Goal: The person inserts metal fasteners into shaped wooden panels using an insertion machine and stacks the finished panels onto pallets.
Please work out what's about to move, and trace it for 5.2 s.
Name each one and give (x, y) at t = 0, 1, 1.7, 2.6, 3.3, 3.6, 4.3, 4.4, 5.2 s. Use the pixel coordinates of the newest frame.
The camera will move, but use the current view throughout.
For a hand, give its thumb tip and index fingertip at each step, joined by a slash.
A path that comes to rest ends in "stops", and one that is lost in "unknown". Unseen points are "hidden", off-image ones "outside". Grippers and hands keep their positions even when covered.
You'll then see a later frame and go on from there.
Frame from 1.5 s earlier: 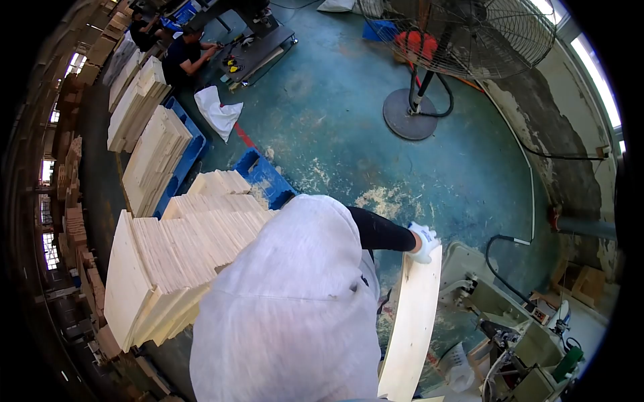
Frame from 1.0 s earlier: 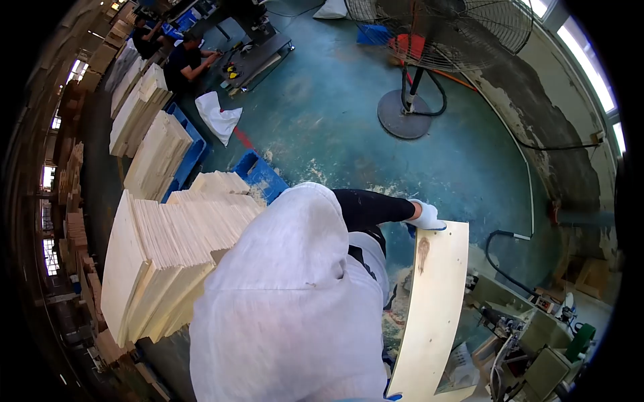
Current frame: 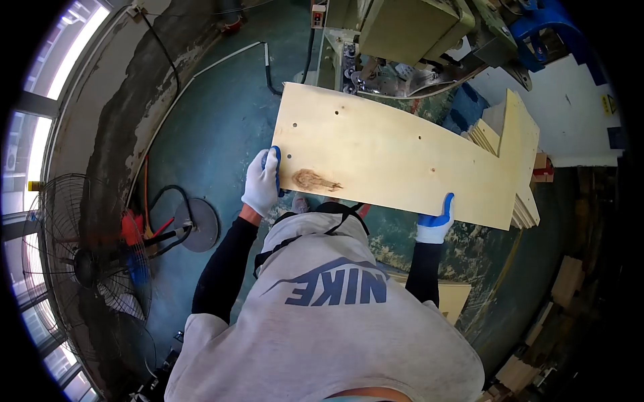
L-shaped plywood panel with a dark knot: (413, 166) (424, 159) (447, 154) (449, 148) (454, 137) (451, 135) (395, 162) (372, 156) (359, 130)
left hand: (274, 149)/(280, 164) (286, 125)/(288, 142) (326, 109)/(331, 126) (324, 137)/(328, 151) (333, 109)/(335, 123) (332, 111)/(334, 122) (242, 183)/(245, 165) (214, 164)/(223, 156) (204, 114)/(212, 109)
right hand: (453, 195)/(444, 182) (456, 194)/(448, 182) (479, 190)/(472, 178) (480, 180)/(473, 168) (482, 165)/(475, 155) (481, 162)/(474, 152) (435, 191)/(424, 178) (413, 188)/(401, 175) (396, 165)/(390, 154)

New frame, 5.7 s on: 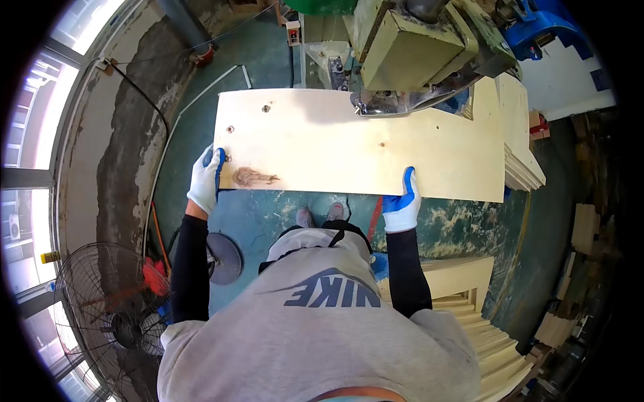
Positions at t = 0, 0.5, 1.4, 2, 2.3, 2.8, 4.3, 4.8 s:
L-shaped plywood panel with a dark knot: (374, 144) (372, 144) (378, 146) (385, 144) (383, 145) (372, 145) (313, 139) (311, 140)
left hand: (220, 151)/(226, 145) (256, 126)/(245, 107) (321, 93)/(316, 94) unknown
right hand: (413, 171)/(405, 162) (409, 172)/(403, 162) (410, 172)/(406, 163) (404, 173)/(410, 165) (411, 172)/(411, 162) (411, 171)/(403, 161) (363, 171)/(357, 161) (423, 183)/(412, 171)

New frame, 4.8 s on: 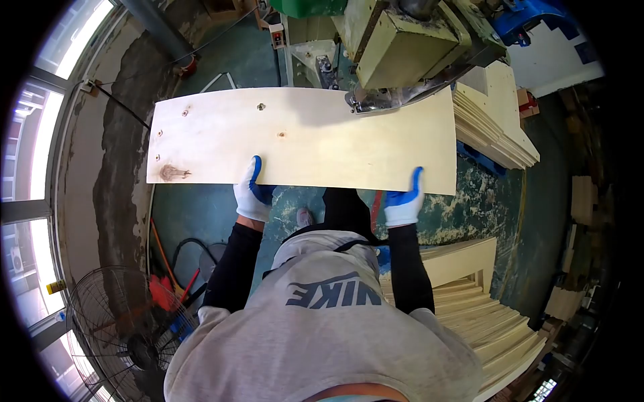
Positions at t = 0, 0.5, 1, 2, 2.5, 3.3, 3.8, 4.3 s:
L-shaped plywood panel with a dark knot: (307, 139) (303, 137) (363, 174) (462, 132) (479, 107) hidden hidden (463, 103)
left hand: (254, 159)/(262, 151) (254, 161)/(261, 153) (354, 206)/(360, 195) (482, 112)/(480, 115) (482, 118)/(475, 121) (418, 120)/(418, 126) (402, 130)/(400, 133) (416, 128)/(414, 134)
right hand: (421, 171)/(410, 159) (456, 173)/(446, 160) (503, 179)/(494, 168) (545, 152)/(543, 151) (518, 126)/(516, 126) unknown

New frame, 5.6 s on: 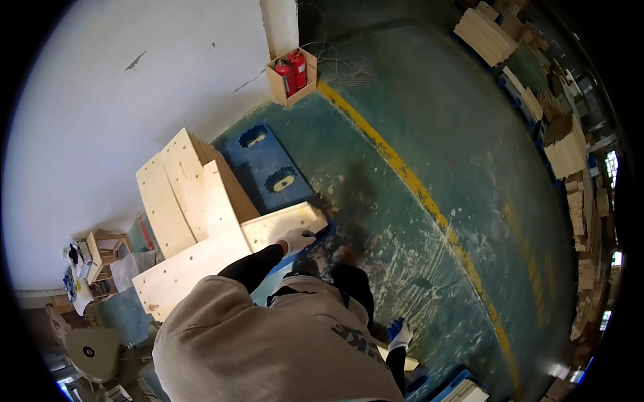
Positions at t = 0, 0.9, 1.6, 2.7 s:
thin grey air hose with nozzle: (342, 68) (342, 68) (342, 68) (385, 150)
left hand: (314, 239)/(312, 237) (337, 101)/(338, 104) (363, 64)/(364, 67) (443, 123)/(433, 127)
right hand: (404, 318)/(400, 318) (381, 63)/(382, 66) (306, 43)/(306, 40) (422, 88)/(417, 89)

